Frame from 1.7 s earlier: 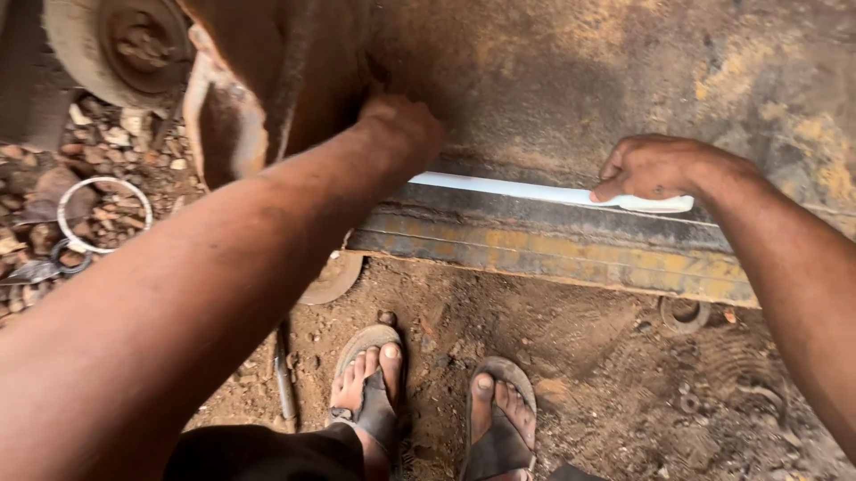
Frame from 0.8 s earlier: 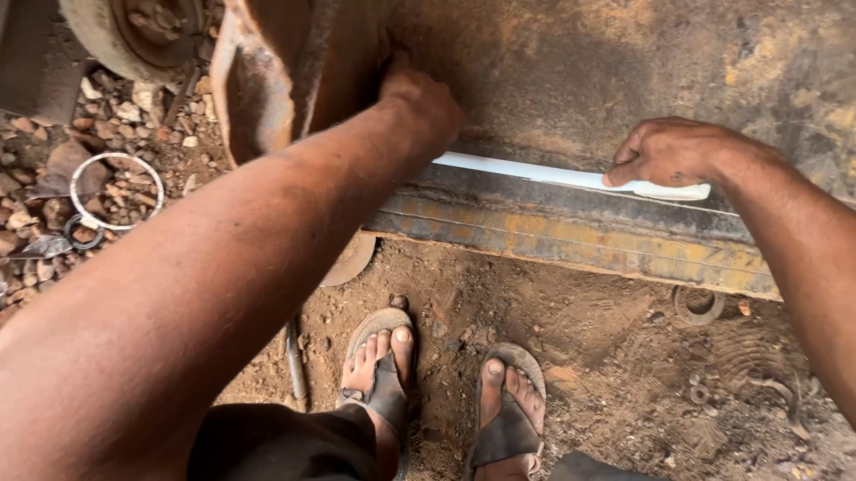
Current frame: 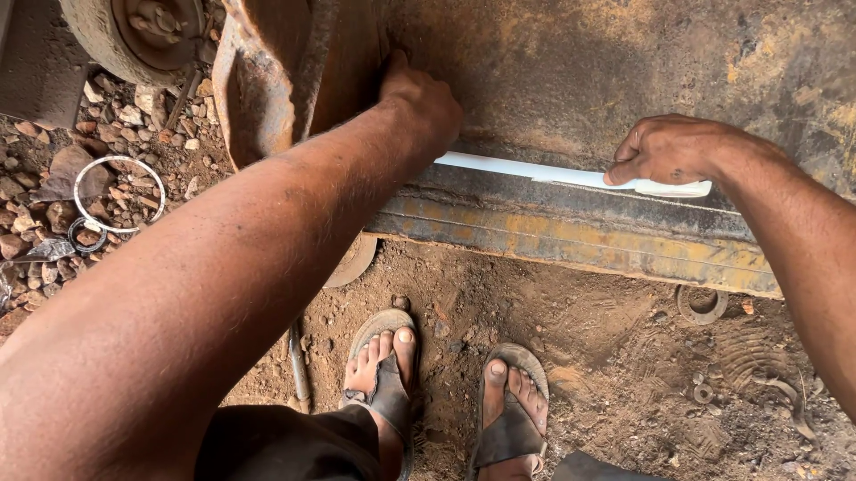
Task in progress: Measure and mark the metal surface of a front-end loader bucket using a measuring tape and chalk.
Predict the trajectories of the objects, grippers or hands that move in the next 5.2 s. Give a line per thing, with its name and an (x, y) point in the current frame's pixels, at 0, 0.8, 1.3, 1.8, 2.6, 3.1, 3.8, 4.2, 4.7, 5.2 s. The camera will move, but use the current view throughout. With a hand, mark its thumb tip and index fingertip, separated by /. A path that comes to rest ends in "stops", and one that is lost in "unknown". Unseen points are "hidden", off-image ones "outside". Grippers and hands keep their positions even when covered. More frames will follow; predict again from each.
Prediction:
blue and white measuring tape: (673, 187) (669, 187) (665, 186) (660, 185) (654, 181) (640, 183) (593, 177) (579, 169) (573, 168) (579, 176)
small piece of white chalk: hidden hidden hidden hidden hidden hidden (555, 167) (609, 107) (412, 203) hidden
left hand: (408, 152)/(418, 130) (407, 152)/(419, 127) (408, 161)/(419, 143) (459, 157)/(534, 186) (439, 151)/(526, 183) (443, 149)/(525, 181) (456, 156)/(541, 180) (480, 152)/(531, 184) (474, 152)/(527, 183) (476, 152)/(533, 191)
right hand: (607, 179)/(621, 183) (603, 181)/(615, 183) (600, 181)/(615, 177) (594, 184)/(611, 179) (588, 177)/(603, 178) (587, 175)/(607, 149) (558, 178)/(580, 157) (579, 128)/(583, 126) (417, 218)/(409, 197) (409, 198)/(415, 192)

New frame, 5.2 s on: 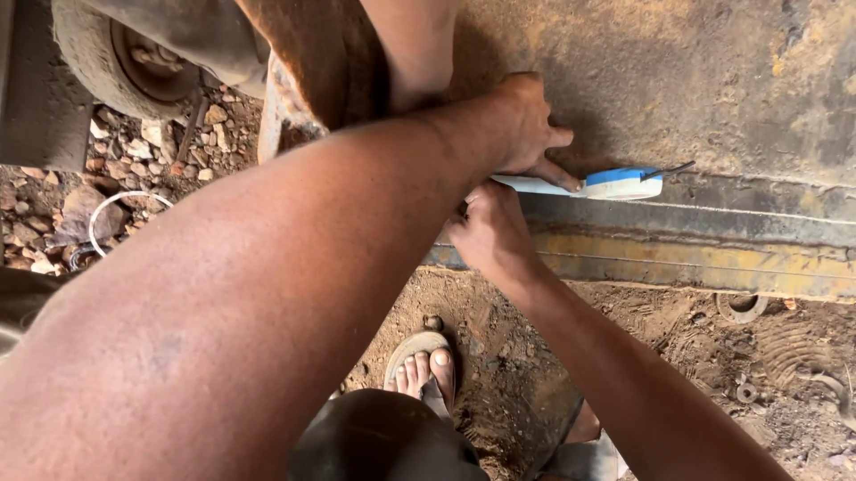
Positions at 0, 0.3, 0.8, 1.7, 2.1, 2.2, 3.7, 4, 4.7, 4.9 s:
left hand: (510, 160)/(571, 200) (511, 166)/(572, 197) (492, 167)/(573, 195) (493, 168)/(569, 195) (486, 166)/(570, 195) (483, 167)/(569, 196) (483, 167)/(573, 190) (482, 165)/(570, 189) (478, 163)/(566, 187) (468, 165)/(565, 187)
right hand: (441, 207)/(447, 201) (453, 202)/(448, 201) (440, 198)/(450, 195) (441, 203)/(443, 193) (429, 209)/(437, 201) (427, 208)/(436, 204) (422, 205)/(433, 193) (426, 195)/(432, 198) (417, 197)/(422, 196) (409, 195)/(404, 192)

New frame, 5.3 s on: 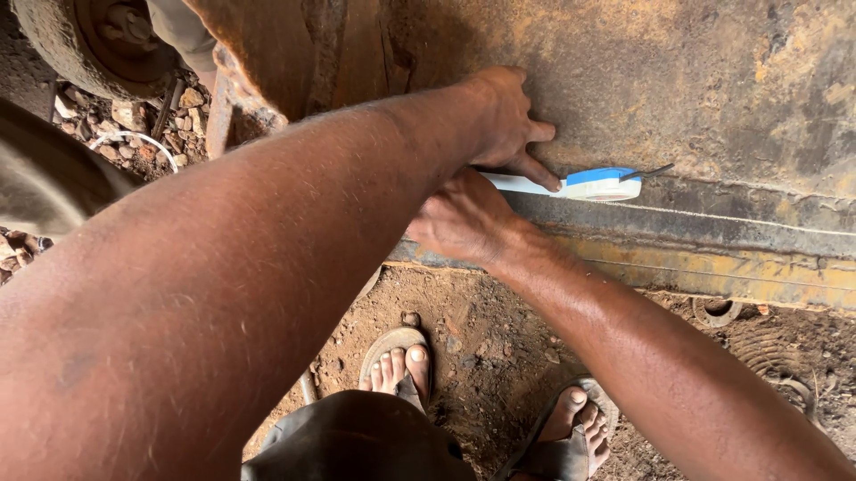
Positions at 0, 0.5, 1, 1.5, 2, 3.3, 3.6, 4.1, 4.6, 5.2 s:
blue and white measuring tape: (601, 184) (595, 184) (598, 186) (603, 180) (585, 189) (582, 188) (589, 184) (621, 123) outside (372, 221)
small piece of white chalk: hidden hidden hidden hidden hidden (550, 200) hidden hidden hidden (647, 203)
left hand: (458, 171)/(554, 199) (438, 173)/(549, 196) (447, 164)/(520, 183) (438, 170)/(540, 189) (441, 162)/(546, 203) (439, 171)/(552, 199) (446, 164)/(546, 194) (542, 134)/(556, 117) outside (370, 251)/(395, 225)
right hand: (385, 211)/(385, 179) (444, 212)/(422, 194) (482, 212)/(470, 204) (559, 225)/(541, 208) (605, 161)/(599, 174) (576, 223)/(568, 217) (648, 156)/(631, 157) (616, 163)/(637, 112) (681, 45)/outside (653, 211)/(654, 200)

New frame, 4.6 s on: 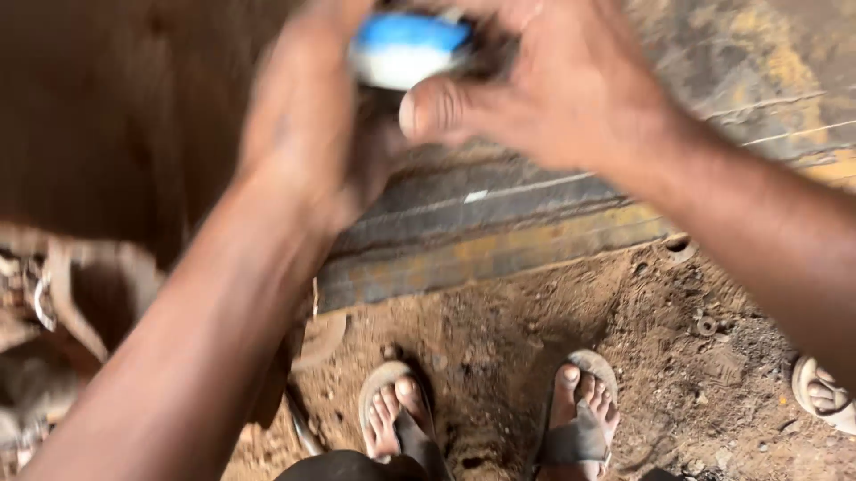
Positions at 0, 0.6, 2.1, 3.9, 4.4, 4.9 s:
blue and white measuring tape: (408, 49) (273, 299) (356, 380) hidden (202, 172) (202, 172)
small piece of white chalk: hidden (523, 193) (494, 170) (578, 268) hidden hidden
left hand: outside (280, 329)/(300, 294) (243, 276)/(250, 256) unknown
right hand: (409, 109)/(401, 15) (528, 200)/(529, 187) (508, 170)/(508, 171) (549, 280)/(539, 275) (534, 304)/(536, 292) (780, 102)/(769, 114)

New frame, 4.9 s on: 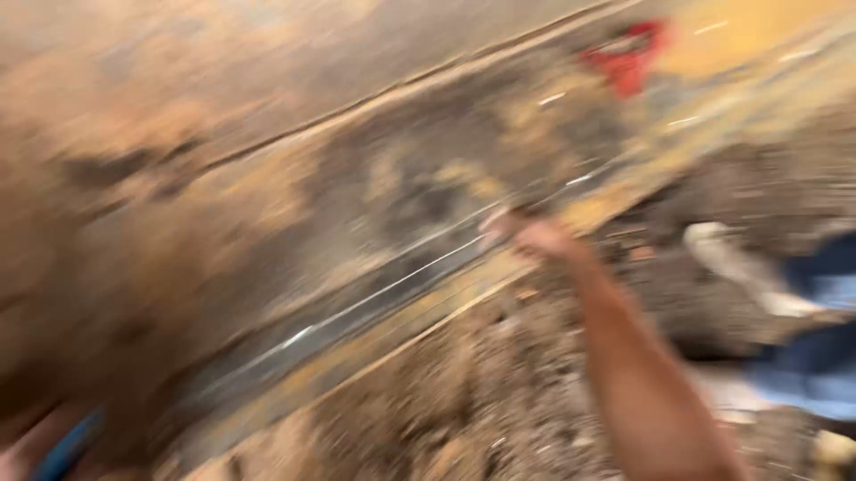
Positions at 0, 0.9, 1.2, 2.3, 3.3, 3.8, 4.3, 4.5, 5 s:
blue and white measuring tape: (70, 446) (111, 403) (104, 404) (107, 394) (88, 408) (130, 406) (123, 402) (109, 403) (102, 391)
left hand: (78, 427)/(78, 381) (135, 413)/(128, 356) (128, 413)/(120, 357) (132, 404)/(116, 350) (109, 405)/(101, 364) (155, 412)/(140, 363) (150, 418)/(127, 357) (131, 416)/(117, 360) (120, 402)/(114, 350)
right hand: (486, 237)/(492, 242) (435, 263)/(429, 259) (396, 269)/(365, 257) (545, 227)/(552, 214) (509, 229)/(518, 230) unknown

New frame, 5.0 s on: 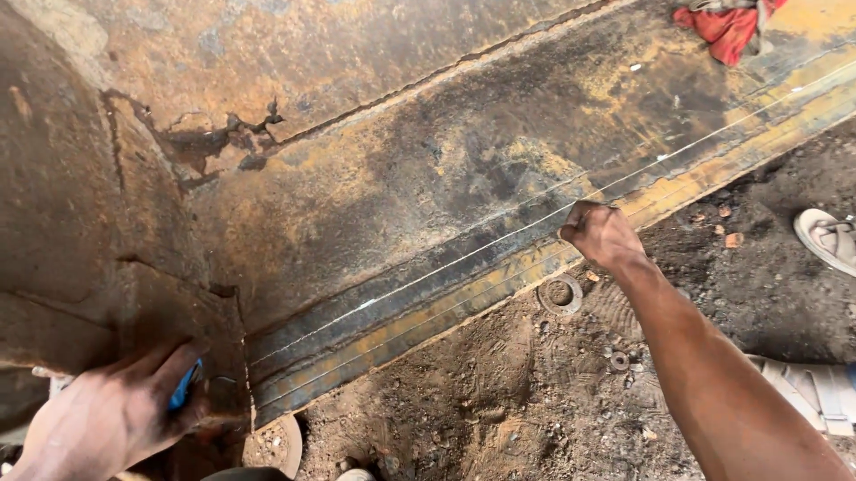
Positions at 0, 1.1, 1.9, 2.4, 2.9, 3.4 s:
small piece of white chalk: hidden (493, 251) (488, 241) (460, 253) hidden hidden
left hand: (198, 396)/(194, 347) (204, 388)/(202, 345) (207, 385)/(198, 345) (211, 380)/(206, 339) (211, 381)/(202, 336) (217, 383)/(203, 335)
right hand: (571, 230)/(575, 229) (494, 256)/(478, 249) (487, 253)/(482, 248) (462, 263)/(457, 255) (387, 401)/(348, 359) (386, 426)/(365, 392)

